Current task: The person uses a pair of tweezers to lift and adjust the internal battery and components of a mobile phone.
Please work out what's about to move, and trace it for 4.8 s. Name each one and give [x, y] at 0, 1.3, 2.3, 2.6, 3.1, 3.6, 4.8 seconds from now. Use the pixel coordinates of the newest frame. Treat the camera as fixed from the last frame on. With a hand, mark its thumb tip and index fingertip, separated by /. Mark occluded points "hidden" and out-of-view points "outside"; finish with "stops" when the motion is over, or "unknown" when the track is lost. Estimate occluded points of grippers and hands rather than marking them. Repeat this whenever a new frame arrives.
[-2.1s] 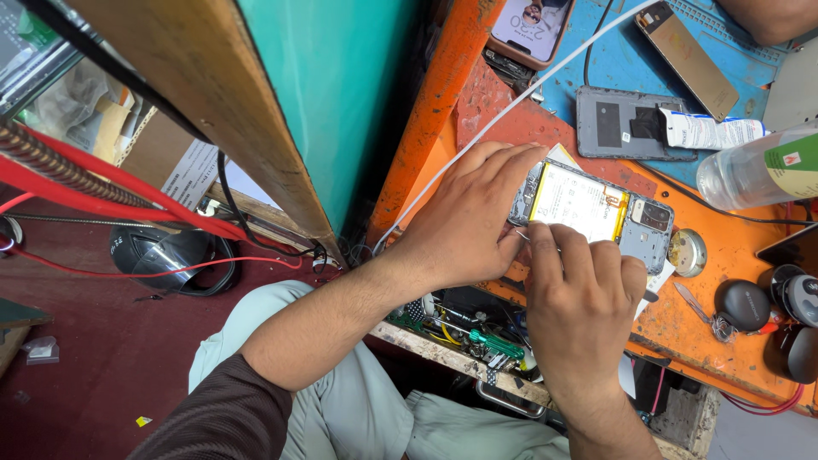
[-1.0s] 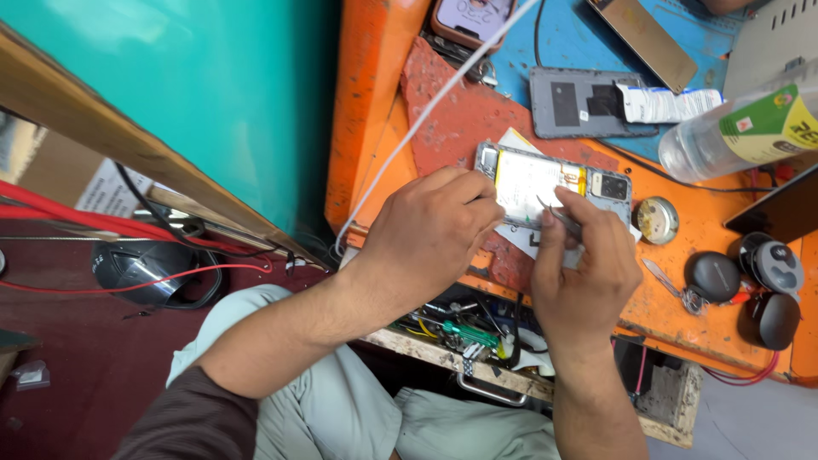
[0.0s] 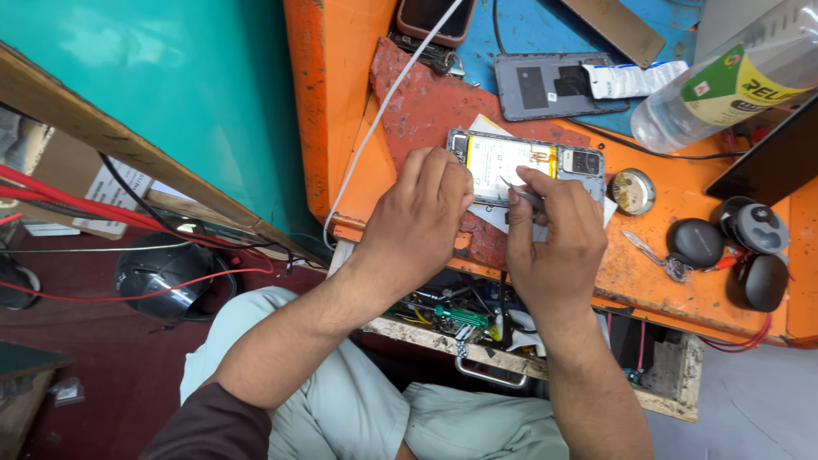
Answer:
left hand: [468, 197]/[458, 188] [463, 206]/[462, 195] [443, 189]/[438, 186] [440, 184]/[434, 179] [442, 195]/[433, 179] [436, 273]/[416, 259] [430, 192]/[424, 182]

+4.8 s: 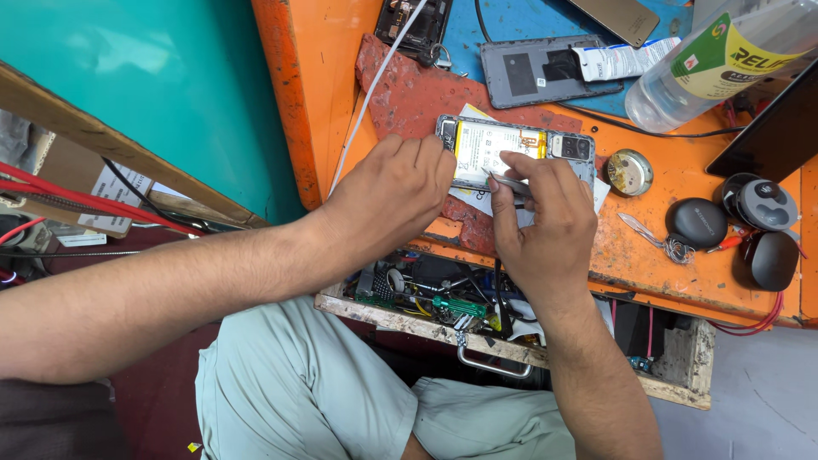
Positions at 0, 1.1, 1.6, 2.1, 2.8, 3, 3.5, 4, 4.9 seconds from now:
opened smartphone with exposed battery: [516, 158] [505, 158] [502, 160] [510, 158] [508, 161] [506, 162] [505, 162] [497, 161] [497, 163]
metal tweezers: [513, 184] [510, 187] [504, 188] [506, 186] [508, 184] [508, 184] [508, 185] [506, 191] [458, 216]
left hand: [420, 184]/[413, 175] [435, 182]/[428, 170] [430, 203]/[429, 200] [436, 195]/[428, 193] [427, 187]/[423, 178] [429, 188]/[423, 179] [429, 182]/[423, 181] [420, 186]/[398, 191] [441, 209]/[422, 115]
right hand: [497, 182]/[503, 160] [497, 188]/[502, 175] [493, 187]/[497, 173] [497, 187]/[501, 172] [496, 184]/[498, 170] [493, 183]/[498, 170] [497, 185]/[500, 170] [497, 191]/[500, 184] [469, 219]/[462, 195]

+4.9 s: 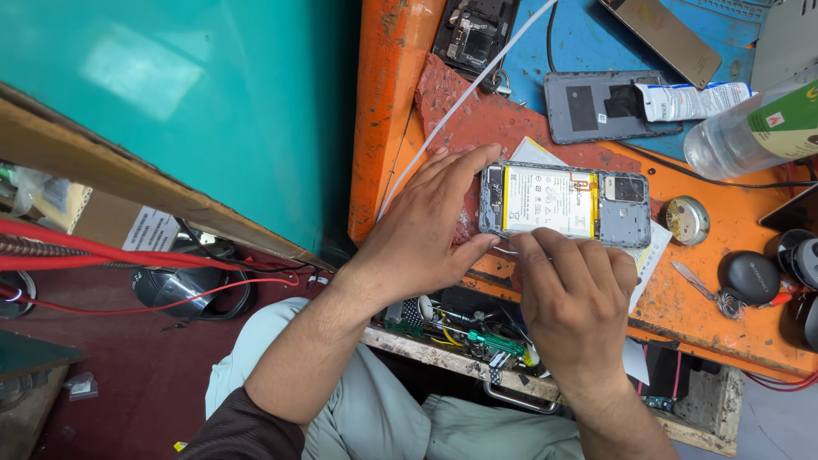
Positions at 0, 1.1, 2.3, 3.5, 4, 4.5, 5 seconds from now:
metal tweezers: [514, 253] [508, 252] [576, 226] [581, 222] [574, 229] stops
left hand: [494, 244]/[491, 147] [492, 241]/[495, 149] [482, 243]/[486, 237] [484, 226]/[480, 219] [487, 226]/[480, 215] [487, 234]/[487, 223] [490, 222]/[481, 216]
right hand: [524, 258]/[521, 233] [517, 255]/[514, 232] [565, 223]/[570, 212] stops

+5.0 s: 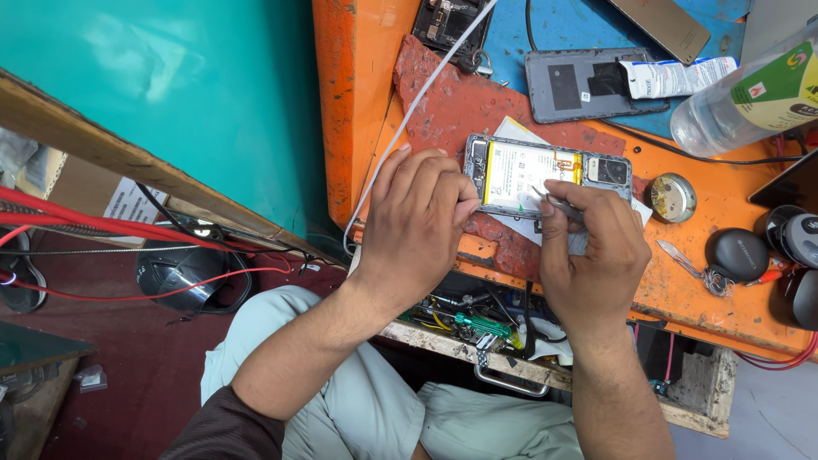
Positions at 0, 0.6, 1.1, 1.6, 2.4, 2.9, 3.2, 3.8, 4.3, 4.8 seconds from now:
left hand: [473, 203]/[463, 196] [475, 257]/[442, 257] [481, 209]/[474, 202] [484, 227]/[449, 238] [468, 163]/[462, 156] [474, 161]/[457, 154] [474, 163]/[457, 154] [473, 162]/[458, 155] [467, 158]/[449, 156] [455, 158]/[458, 148]
right hand: [549, 203]/[553, 190] [547, 201]/[554, 189] [543, 202]/[551, 190] [542, 201]/[552, 190] [533, 204]/[550, 188] [527, 206]/[544, 188] stops

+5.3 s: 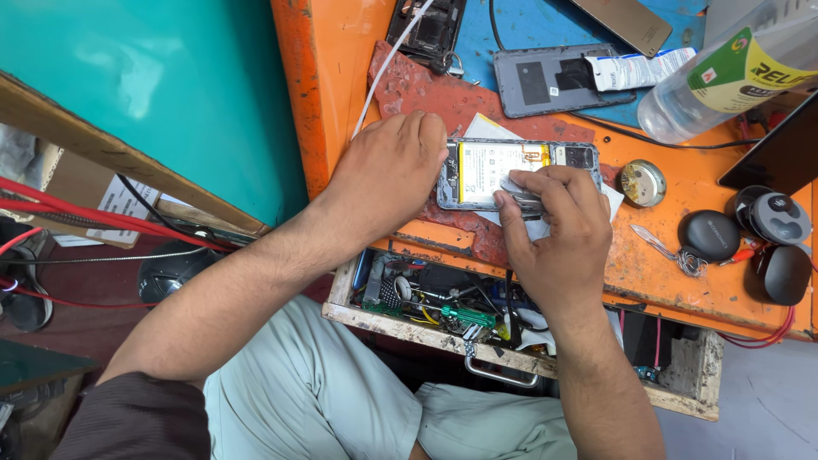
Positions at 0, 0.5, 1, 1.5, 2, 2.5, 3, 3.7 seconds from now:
metal tweezers: [524, 199] [524, 205] [526, 206] [582, 209] [525, 231] [519, 232] [514, 226] [566, 185]
left hand: [445, 150]/[427, 147] [437, 162]/[425, 157] [444, 176]/[421, 202] [468, 229]/[471, 124] [468, 224]/[467, 128] [466, 221]/[466, 130] [467, 221]/[465, 136] [481, 211]/[478, 201]
right hand: [501, 197]/[517, 180] [502, 201]/[511, 184] [504, 200]/[521, 176] [564, 206]/[568, 202] [516, 225]/[514, 213] [505, 227]/[499, 215] [502, 222]/[486, 209] [555, 183]/[557, 170]

